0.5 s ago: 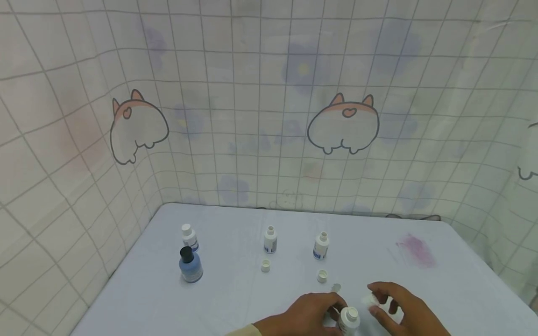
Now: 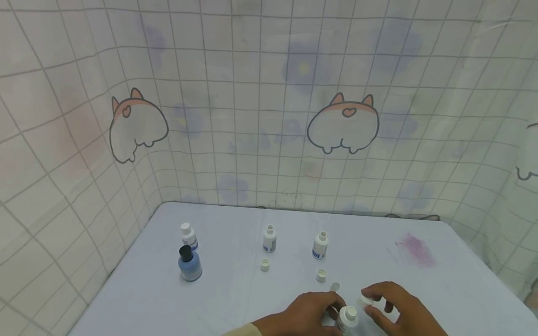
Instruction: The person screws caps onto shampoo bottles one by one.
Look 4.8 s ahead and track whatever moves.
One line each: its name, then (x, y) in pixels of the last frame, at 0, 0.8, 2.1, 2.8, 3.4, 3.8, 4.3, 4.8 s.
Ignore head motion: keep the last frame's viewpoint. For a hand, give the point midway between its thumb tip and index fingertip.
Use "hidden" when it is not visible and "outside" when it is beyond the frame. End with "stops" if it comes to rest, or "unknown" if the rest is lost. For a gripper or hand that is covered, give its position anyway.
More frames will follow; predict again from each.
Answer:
white bottle cap: (365, 302) (356, 306) (353, 308) stops
right hand: (359, 297) (352, 300) (347, 304) (349, 305) (345, 306) (346, 303) stops

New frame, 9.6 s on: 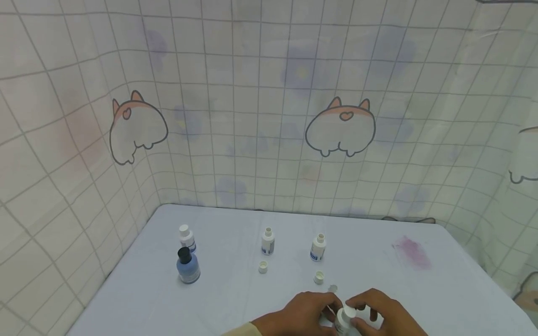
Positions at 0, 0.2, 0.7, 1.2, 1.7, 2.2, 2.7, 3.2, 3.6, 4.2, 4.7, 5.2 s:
white shampoo bottle: (343, 322) (343, 322) (343, 322) (343, 323) (344, 322) (344, 322) (344, 322) (344, 322) (339, 319) (327, 316) (321, 312) (312, 310)
white bottle cap: (349, 312) (348, 312) (349, 312) (349, 311) (349, 313) (349, 313) (349, 313) (348, 313) (342, 309) (331, 304) (324, 299) (315, 297)
left hand: (337, 316) (337, 316) (337, 316) (337, 316) (337, 316) (336, 315) (336, 315) (337, 316) (333, 316) (322, 312) (317, 308) (309, 306)

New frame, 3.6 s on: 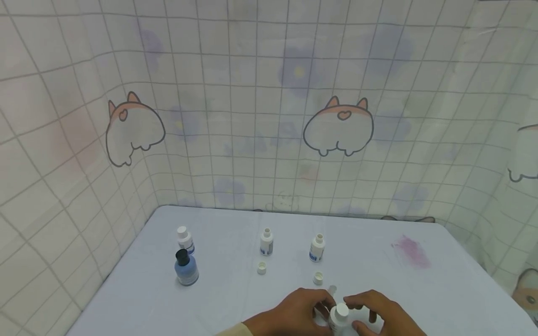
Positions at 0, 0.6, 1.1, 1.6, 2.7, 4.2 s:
white shampoo bottle: (338, 320) (326, 316) (320, 313) (312, 311) (294, 304) (266, 291)
white bottle cap: (341, 310) (330, 305) (323, 300) (314, 298) (296, 291) (265, 278)
left hand: (332, 316) (321, 313) (316, 309) (308, 307) (292, 300) (265, 288)

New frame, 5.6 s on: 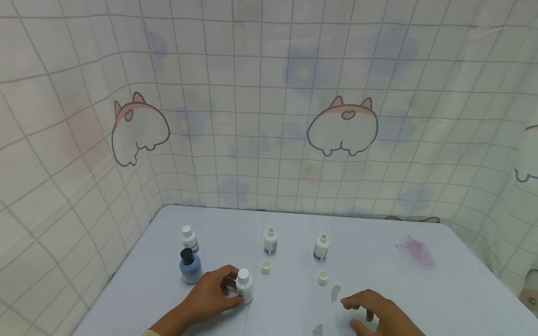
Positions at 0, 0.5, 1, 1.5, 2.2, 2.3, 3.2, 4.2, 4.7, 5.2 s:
white shampoo bottle: (245, 287) (238, 287) (229, 287) (221, 287) (211, 287) (210, 287) (209, 288) (207, 284) stops
white bottle cap: (244, 274) (235, 274) (226, 275) (218, 274) (207, 275) stops
left hand: (246, 283) (239, 283) (230, 284) (222, 284) (213, 285) (213, 285) (211, 285) (245, 256) (260, 246) (261, 237)
right hand: (341, 308) (341, 308) (341, 307) (341, 307) (341, 307) (340, 307) (340, 310) (324, 298) (308, 289) (297, 280)

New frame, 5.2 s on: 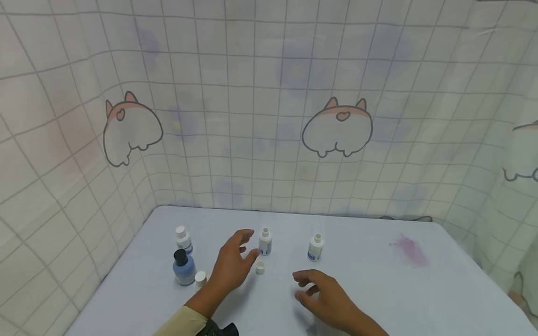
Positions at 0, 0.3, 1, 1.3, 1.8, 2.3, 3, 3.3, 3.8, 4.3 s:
left hand: (256, 238) (256, 236) (258, 233) (258, 232) (261, 231) (263, 231) (266, 233) stops
right hand: (292, 280) (290, 277) (284, 271) (281, 269) (277, 265) (273, 263) (267, 263) (265, 263) (262, 263) (260, 263)

